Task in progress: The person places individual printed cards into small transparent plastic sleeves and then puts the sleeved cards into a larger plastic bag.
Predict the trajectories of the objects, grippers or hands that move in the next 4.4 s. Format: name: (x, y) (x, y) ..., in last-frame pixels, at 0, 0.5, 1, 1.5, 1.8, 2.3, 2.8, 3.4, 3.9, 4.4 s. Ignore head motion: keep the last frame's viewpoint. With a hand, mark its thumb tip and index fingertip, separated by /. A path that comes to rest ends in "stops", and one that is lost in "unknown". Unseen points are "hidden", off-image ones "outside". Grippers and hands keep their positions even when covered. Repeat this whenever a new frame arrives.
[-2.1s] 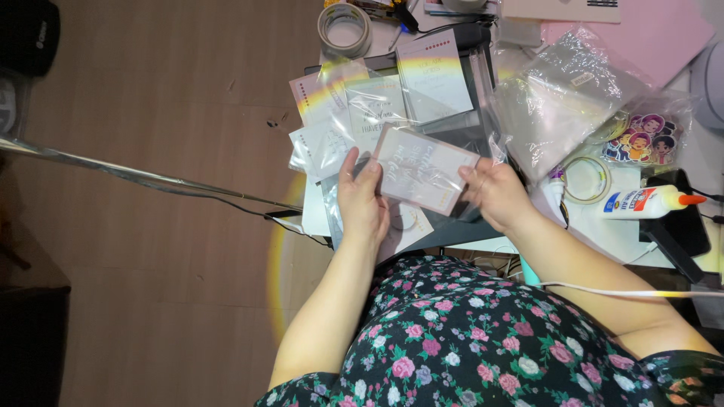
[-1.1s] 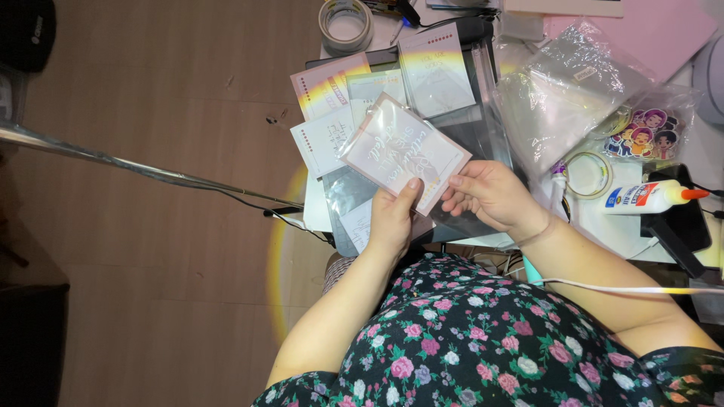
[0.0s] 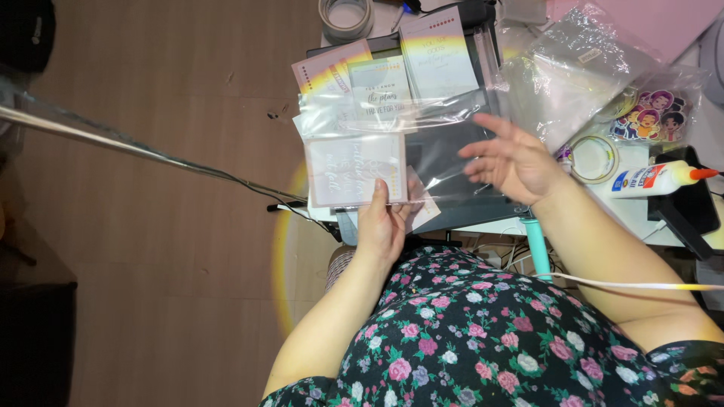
pink-bordered card stack: (358, 168) (384, 201) (390, 204) (392, 201) (395, 199) (396, 198) (392, 198) (396, 199) stops
large clear plastic bag: (402, 147) (405, 172) (405, 174) (403, 173) (402, 169) stops
left hand: (382, 180)/(393, 175) (424, 231)/(431, 222) (387, 230)/(386, 199) (405, 231)/(398, 193) (412, 222)/(393, 179) (411, 227)/(389, 177) (406, 220)/(366, 172) (398, 208)/(366, 169) (391, 205)/(372, 173) (401, 189)/(392, 165)
right hand: (498, 140)/(471, 119) (466, 150)/(460, 108) (439, 168)/(436, 134) (418, 202)/(412, 164) (404, 210)/(394, 170) (404, 213)/(394, 166) (428, 177)/(424, 147) (495, 116)/(502, 111) (507, 110)/(506, 98) (454, 152)/(457, 146)

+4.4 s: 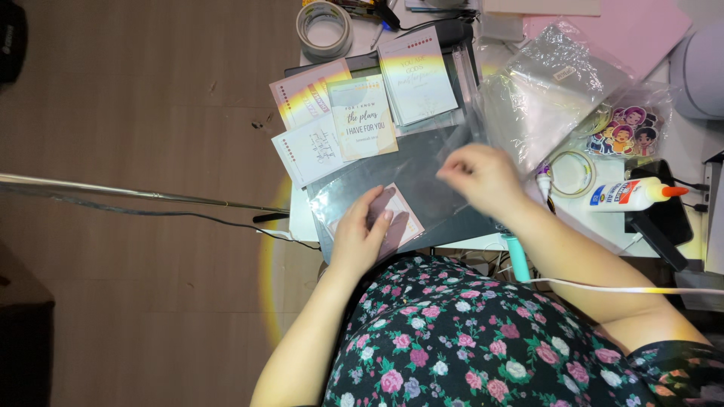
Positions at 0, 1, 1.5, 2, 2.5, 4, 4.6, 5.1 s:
pink-bordered card stack: (387, 220) (373, 224) (373, 227) (373, 226) (374, 225) (374, 222) (362, 220) (361, 219)
large clear plastic bag: (396, 189) (345, 202) (355, 204) (354, 208) (356, 203) (362, 189) (346, 193) (346, 193)
left hand: (390, 211)/(380, 186) (326, 181)/(312, 171) (341, 183)/(321, 171) (357, 190)/(338, 183) (362, 194)/(343, 180) (357, 214)/(363, 213) (399, 239)/(401, 251) (394, 239)/(395, 232)
right hand: (441, 173)/(444, 167) (419, 177)/(406, 140) (430, 188)/(418, 143) (427, 187)/(417, 151) (438, 158)/(431, 129) (439, 84)/(444, 73) (447, 83)/(448, 77) (414, 127)/(410, 112)

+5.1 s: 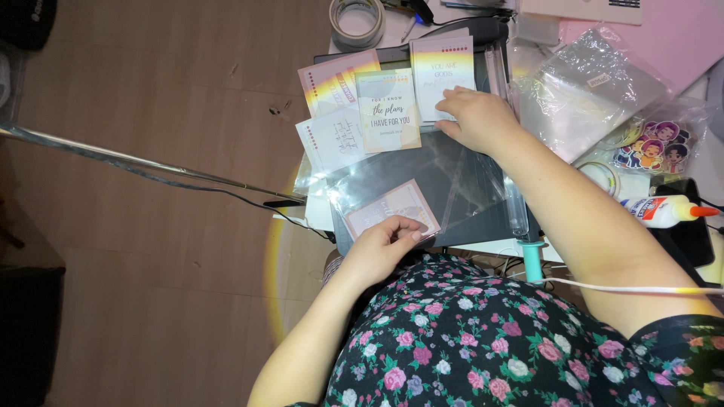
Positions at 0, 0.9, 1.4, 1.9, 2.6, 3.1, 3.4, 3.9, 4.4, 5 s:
pink-bordered card stack: (391, 214) (363, 220) stops
white 'God's masterpiece' card pad: (445, 81) (448, 91) (450, 108) (482, 138) (455, 172) (452, 197) (451, 202) (454, 198) (457, 205) (462, 209)
left hand: (418, 236)/(418, 229) (415, 187)/(416, 180) (436, 117)/(414, 113) (456, 170)/(454, 157) (454, 222)/(444, 179) (439, 211)/(435, 174) (430, 209)/(432, 177) (441, 218)/(439, 187) (447, 225)/(433, 185) (445, 222)/(430, 175)
right hand: (442, 124)/(440, 108) (455, 119)/(453, 114) (449, 157)/(452, 150) (484, 145)/(504, 110) (446, 241)/(463, 142) (451, 238)/(453, 146) (470, 228)/(453, 147) (454, 256)/(452, 149) (453, 273)/(448, 154) (481, 262)/(433, 162)

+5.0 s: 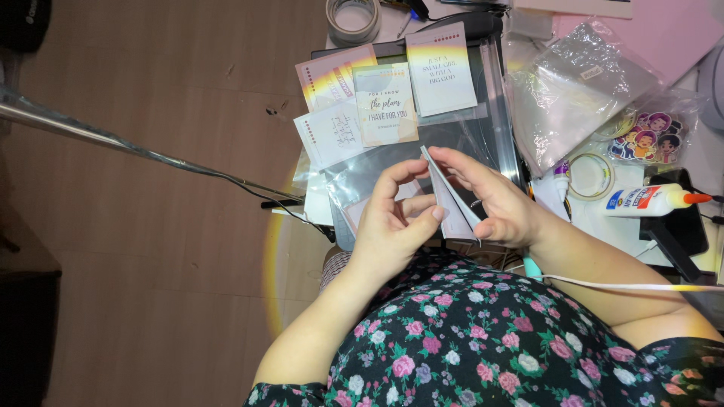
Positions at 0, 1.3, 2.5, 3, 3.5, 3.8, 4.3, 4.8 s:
white 'God's masterpiece' card pad: (457, 194) (469, 224) (478, 163) (433, 175) (438, 198) (442, 205) (448, 209) (456, 234)
pink script card pad: (448, 209) (416, 194) (450, 64) stops
left hand: (441, 210)/(425, 165) (401, 199)/(407, 177) (434, 113)/(463, 115) (388, 155)/(439, 148) (395, 161)/(454, 164) (401, 166)/(464, 172) (399, 168)/(467, 177) (445, 183)/(490, 214)
right hand: (477, 248)/(428, 152) (432, 166)/(432, 150) (509, 139)/(512, 128) (444, 223)/(445, 204) (493, 174)/(490, 149) (512, 163)/(508, 154) (514, 165)/(508, 158) (492, 211)/(483, 177)

